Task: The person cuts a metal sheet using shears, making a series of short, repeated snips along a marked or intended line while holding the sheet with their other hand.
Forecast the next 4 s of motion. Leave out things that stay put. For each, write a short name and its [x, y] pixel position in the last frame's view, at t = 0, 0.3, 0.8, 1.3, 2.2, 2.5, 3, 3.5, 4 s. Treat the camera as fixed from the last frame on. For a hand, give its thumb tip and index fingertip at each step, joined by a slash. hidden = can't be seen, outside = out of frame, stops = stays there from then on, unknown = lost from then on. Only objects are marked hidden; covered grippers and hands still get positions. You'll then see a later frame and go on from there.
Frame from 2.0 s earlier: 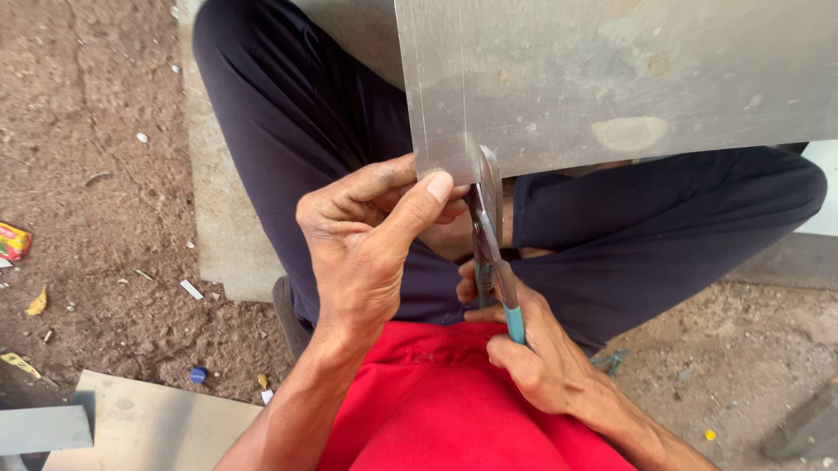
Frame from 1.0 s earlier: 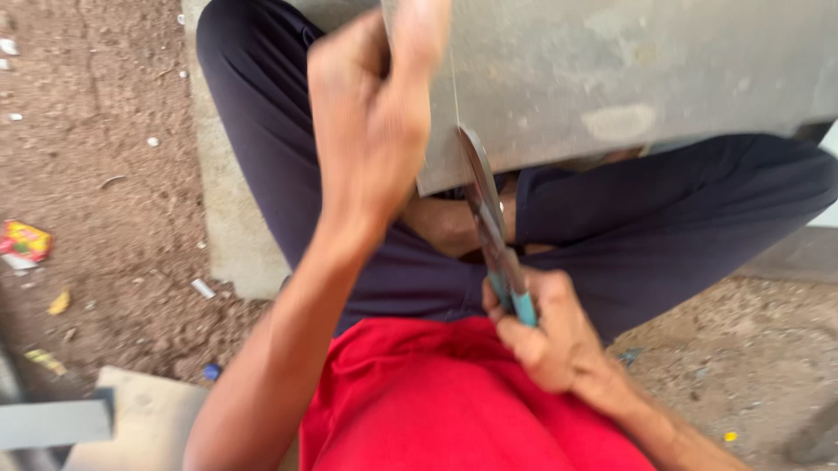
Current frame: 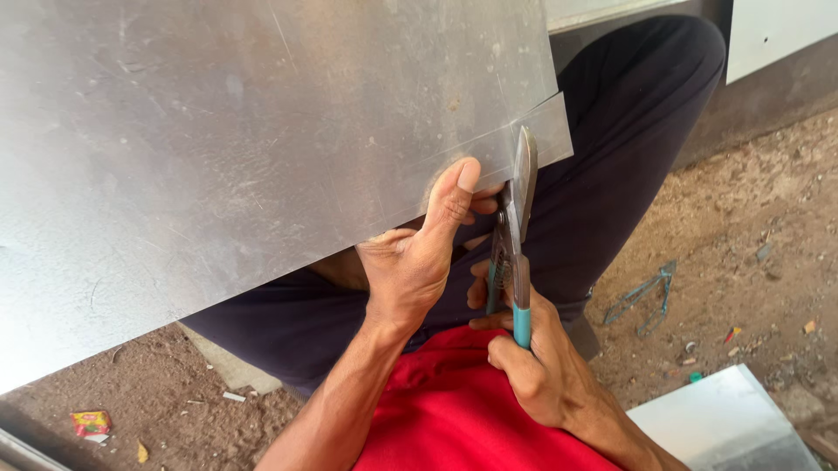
teal-handled metal shears: [513, 235] [511, 234] [533, 225] [559, 200] [492, 221] [431, 248] [368, 250] [381, 242] [519, 234]
thin metal sheet: [268, 144] [268, 143] [227, 134] [174, 152] [179, 135] [302, 79] [250, 76] [210, 94] [231, 78]
left hand: [469, 177]/[472, 160] [468, 181]/[470, 163] [458, 169]/[457, 164] [542, 187]/[503, 162] outside [204, 229]/[220, 192] [224, 248]/[226, 224] [187, 247]/[196, 235] [343, 152]/[359, 186]
right hand: [498, 345]/[474, 273] [499, 341]/[486, 308] [556, 302]/[563, 282] [546, 298]/[538, 286] [507, 311]/[500, 310] [469, 344]/[444, 308] [399, 367]/[369, 289] [414, 340]/[416, 325] [517, 338]/[494, 280]

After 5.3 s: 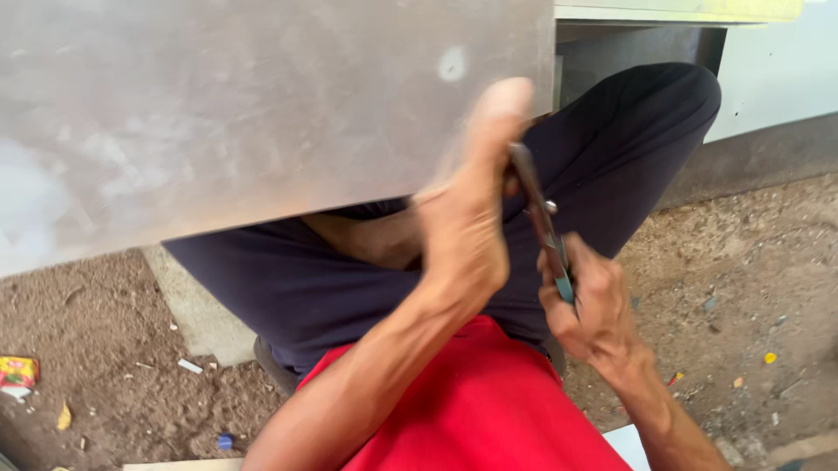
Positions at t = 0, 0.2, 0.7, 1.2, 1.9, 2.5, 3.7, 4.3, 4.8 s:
teal-handled metal shears: [542, 220] [586, 256] [456, 244] [409, 233] [429, 235] [550, 248] [570, 251] [600, 234] [591, 256]
thin metal sheet: [268, 111] [258, 102] [502, 26] [509, 44] [518, 59] [317, 108] [324, 54] [738, 300] [715, 290]
left hand: [512, 147]/[510, 136] [410, 193]/[409, 191] [277, 178]/[274, 148] [302, 188]/[308, 177] [243, 60]/[276, 126] [543, 172]/[544, 164] [413, 152]/[418, 138] [781, 367]/[740, 360] outside
right hand: [559, 282]/[556, 272] [553, 314]/[545, 295] [481, 348]/[444, 289] [429, 331]/[394, 274] [466, 324]/[444, 302] [523, 339]/[503, 277] [560, 331]/[552, 322] [535, 278]/[540, 259] [547, 308]/[539, 289]

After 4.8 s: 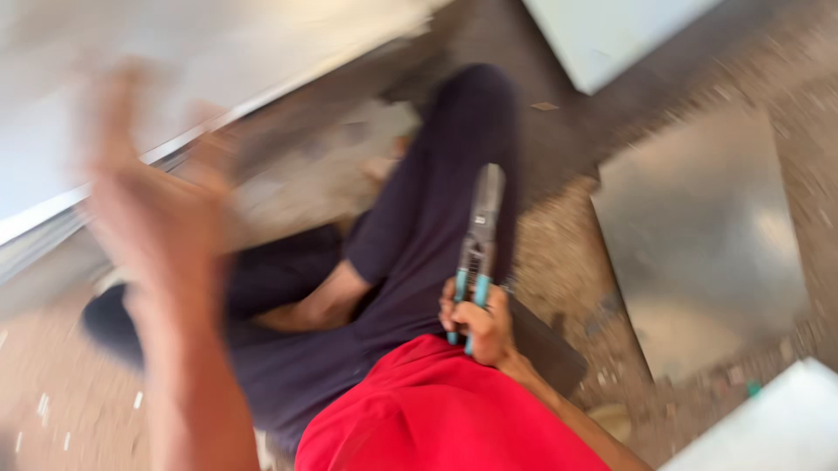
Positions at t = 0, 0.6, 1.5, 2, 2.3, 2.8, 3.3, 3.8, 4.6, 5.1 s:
teal-handled metal shears: [478, 249] [411, 240] [296, 269] [303, 270] [368, 266] [365, 243] [367, 232] [391, 234] [289, 282] [289, 270]
thin metal sheet: [183, 65] [145, 141] [141, 161] [129, 177] [150, 211] [162, 240] [164, 243] [115, 263] [153, 176] [133, 189]
left hand: [205, 123]/[148, 91] outside/[4, 286] [151, 274]/[164, 262] [63, 217]/[111, 254] [169, 246]/[213, 282] [289, 214]/[302, 203] [294, 214]/[296, 201] [267, 196]/[288, 191] [153, 288]/[160, 275] [148, 295]/[154, 282]
right hand: [460, 310]/[449, 297] [422, 312]/[407, 309] [320, 347]/[310, 312] [332, 335]/[328, 328] [405, 331]/[381, 309] [369, 319]/[350, 277] [374, 299]/[368, 287] [412, 289]/[407, 282] [328, 353]/[301, 318] [320, 333]/[314, 318]

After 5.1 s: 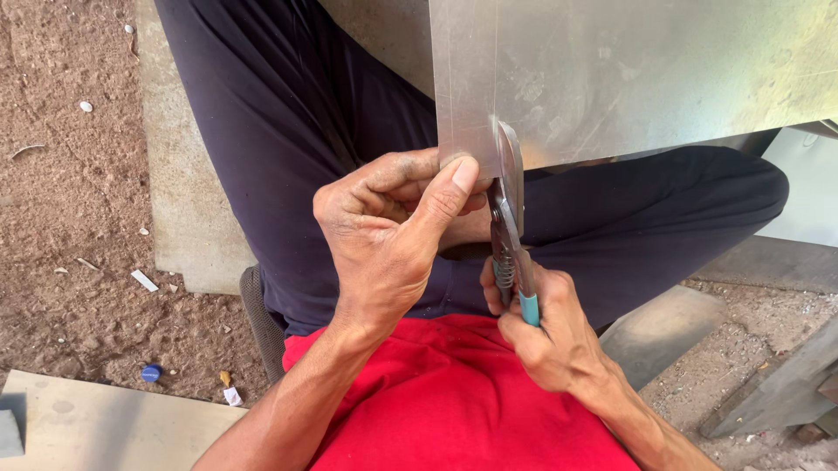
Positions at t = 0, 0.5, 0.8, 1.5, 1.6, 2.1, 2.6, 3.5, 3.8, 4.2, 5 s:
teal-handled metal shears: [509, 225] [504, 250] [584, 267] [588, 252] [586, 251] [573, 256] [611, 262] [520, 242] [508, 219] [499, 209] [563, 255]
thin metal sheet: [628, 76] [586, 92] [461, 62] [499, 96] [495, 99] [534, 71] [418, 66] [654, 50] [637, 39] [606, 41] [438, 46]
left hand: [461, 167]/[463, 152] [448, 66]/[445, 124] [566, 170]/[561, 177] [609, 198]/[607, 185] [607, 197]/[605, 184] [670, 174]/[647, 176] [590, 205]/[579, 181] [457, 140]/[456, 128] [469, 140]/[468, 133] [459, 137]/[457, 129] [542, 158]/[542, 154]
right hand: [508, 315]/[491, 287] [523, 326]/[517, 319] [556, 353]/[539, 281] [555, 326]/[543, 291] [556, 322]/[543, 305] [572, 313]/[576, 294] [574, 324]/[565, 308] [528, 345]/[491, 281] [504, 319]/[475, 251] [498, 298]/[484, 273] [540, 335]/[522, 269]

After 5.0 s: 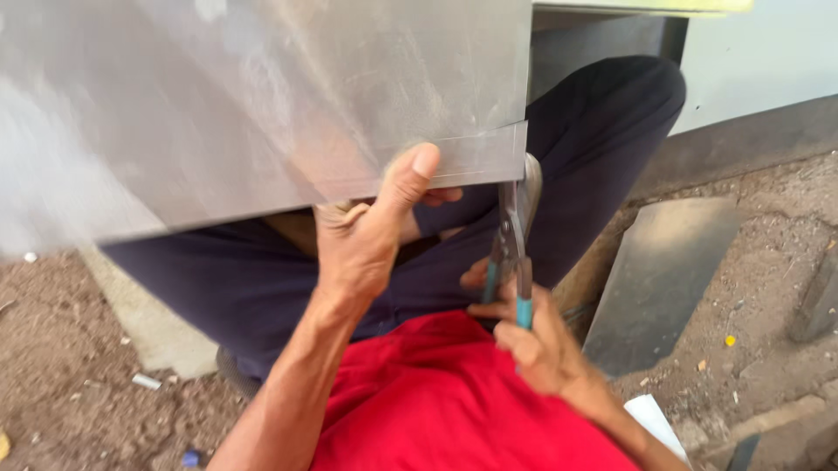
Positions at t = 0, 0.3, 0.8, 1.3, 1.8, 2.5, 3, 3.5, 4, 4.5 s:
teal-handled metal shears: [515, 242] [517, 221] [519, 218] [523, 243] [533, 216] [396, 224] [402, 213] [400, 218] [535, 251] [530, 211]
thin metal sheet: [262, 111] [294, 123] [298, 135] [271, 114] [240, 94] [520, 12] [525, 28] [522, 24] [300, 104] [294, 105]
left hand: [419, 170]/[426, 162] [491, 156]/[488, 137] [494, 153]/[493, 138] [511, 133]/[489, 131] [418, 235]/[377, 161] [281, 177]/[287, 163] [287, 170]/[289, 157] [226, 56]/[241, 114] [491, 150]/[497, 153] [508, 146]/[512, 141]
right hand: [507, 334]/[480, 268] [497, 315]/[473, 253] [499, 307]/[482, 288] [526, 289]/[528, 275] [527, 300]/[517, 284] [425, 331]/[377, 264] [417, 317]/[392, 271] [422, 314]/[410, 299] [508, 339]/[485, 268] [511, 303]/[487, 252]

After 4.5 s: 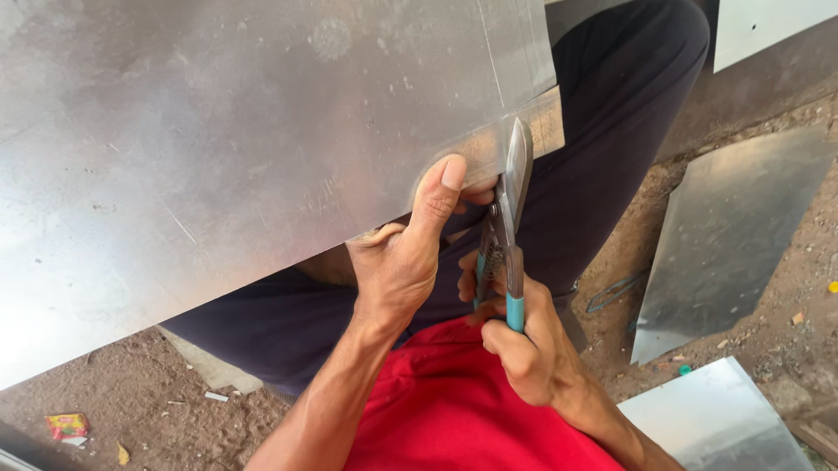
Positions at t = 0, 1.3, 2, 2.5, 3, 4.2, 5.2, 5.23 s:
teal-handled metal shears: [505, 225] [587, 311] [688, 288] [639, 233] [480, 245] [422, 240] [511, 210] [510, 210]
thin metal sheet: [262, 137] [423, 87] [733, 204] stops
thin metal sheet: hidden hidden outside [362, 36] [359, 66] [284, 65] [256, 155] [255, 156]
left hand: [454, 175]/[463, 163] [511, 232]/[498, 200] [742, 199]/[761, 192] [288, 135]/[166, 66] [266, 237]/[289, 214] [215, 180]/[236, 198] [466, 149]/[468, 126] [466, 148]/[467, 126]
right hand: [496, 331]/[468, 274] [569, 346]/[549, 323] [651, 311]/[642, 292] [597, 315]/[583, 293] [500, 333]/[477, 317] [450, 332]/[445, 320] [494, 320]/[470, 252] [495, 318]/[473, 258]

